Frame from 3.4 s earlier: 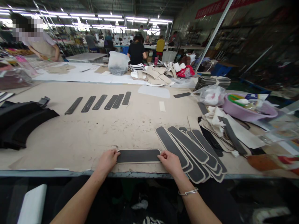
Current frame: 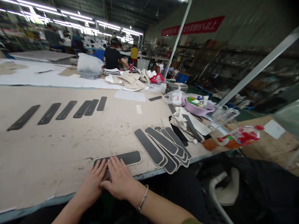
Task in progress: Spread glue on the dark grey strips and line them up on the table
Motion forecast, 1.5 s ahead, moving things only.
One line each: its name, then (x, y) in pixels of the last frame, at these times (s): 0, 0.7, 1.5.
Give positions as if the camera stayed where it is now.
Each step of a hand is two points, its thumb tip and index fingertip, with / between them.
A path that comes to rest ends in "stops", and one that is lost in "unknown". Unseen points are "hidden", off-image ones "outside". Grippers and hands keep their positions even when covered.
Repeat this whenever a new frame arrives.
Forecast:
dark grey strip on beige backing: (119, 160) (120, 163) (113, 162)
left hand: (103, 179)/(109, 165) (132, 179)/(126, 162) (104, 172)/(103, 161)
right hand: (104, 181)/(110, 159) (128, 172)/(133, 156) (104, 180)/(111, 158)

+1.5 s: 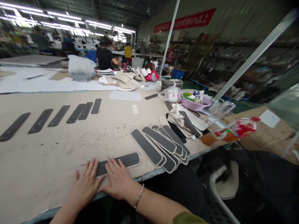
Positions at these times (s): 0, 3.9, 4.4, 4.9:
dark grey strip on beige backing: (111, 166) (151, 141) stops
dark grey strip: (96, 106) hidden hidden (99, 186)

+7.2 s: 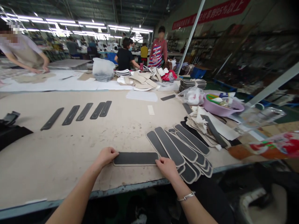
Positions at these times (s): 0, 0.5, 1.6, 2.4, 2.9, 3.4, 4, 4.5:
right hand: (158, 160)/(160, 168) (158, 160)/(158, 166) (158, 160)/(158, 165) (157, 160)/(158, 166) (157, 160)/(158, 166) (156, 160)/(160, 165) (155, 160)/(152, 155) (138, 172)/(143, 154)

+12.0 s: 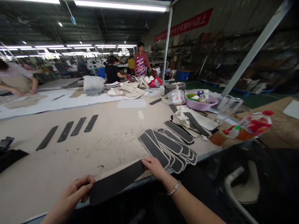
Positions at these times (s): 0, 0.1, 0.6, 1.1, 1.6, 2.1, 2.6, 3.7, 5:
dark grey strip: (118, 182) (119, 184) (123, 173) (125, 172) (125, 174) (125, 173) (124, 173) (121, 174) (126, 173)
left hand: (94, 185)/(93, 190) (95, 186)/(94, 191) (104, 176)/(100, 181) (103, 175)/(102, 179) (102, 177)/(102, 180) (102, 177)/(103, 179) (102, 176)/(102, 179) (102, 176)/(101, 175) (119, 188)/(118, 177)
right hand: (141, 162)/(139, 165) (144, 166)/(142, 170) (144, 159)/(146, 159) (143, 160)/(145, 161) (143, 161)/(146, 162) (143, 161)/(146, 162) (143, 161)/(146, 162) (119, 178)/(120, 164) (126, 179)/(130, 162)

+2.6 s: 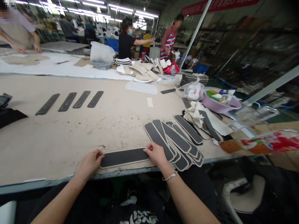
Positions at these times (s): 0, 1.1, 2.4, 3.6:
left hand: (102, 156)/(101, 158) (102, 155)/(101, 153) (118, 170)/(117, 159) (103, 162)/(99, 158)
right hand: (145, 150)/(148, 151) (120, 163)/(122, 148) (127, 165)/(132, 148) (143, 154)/(145, 147)

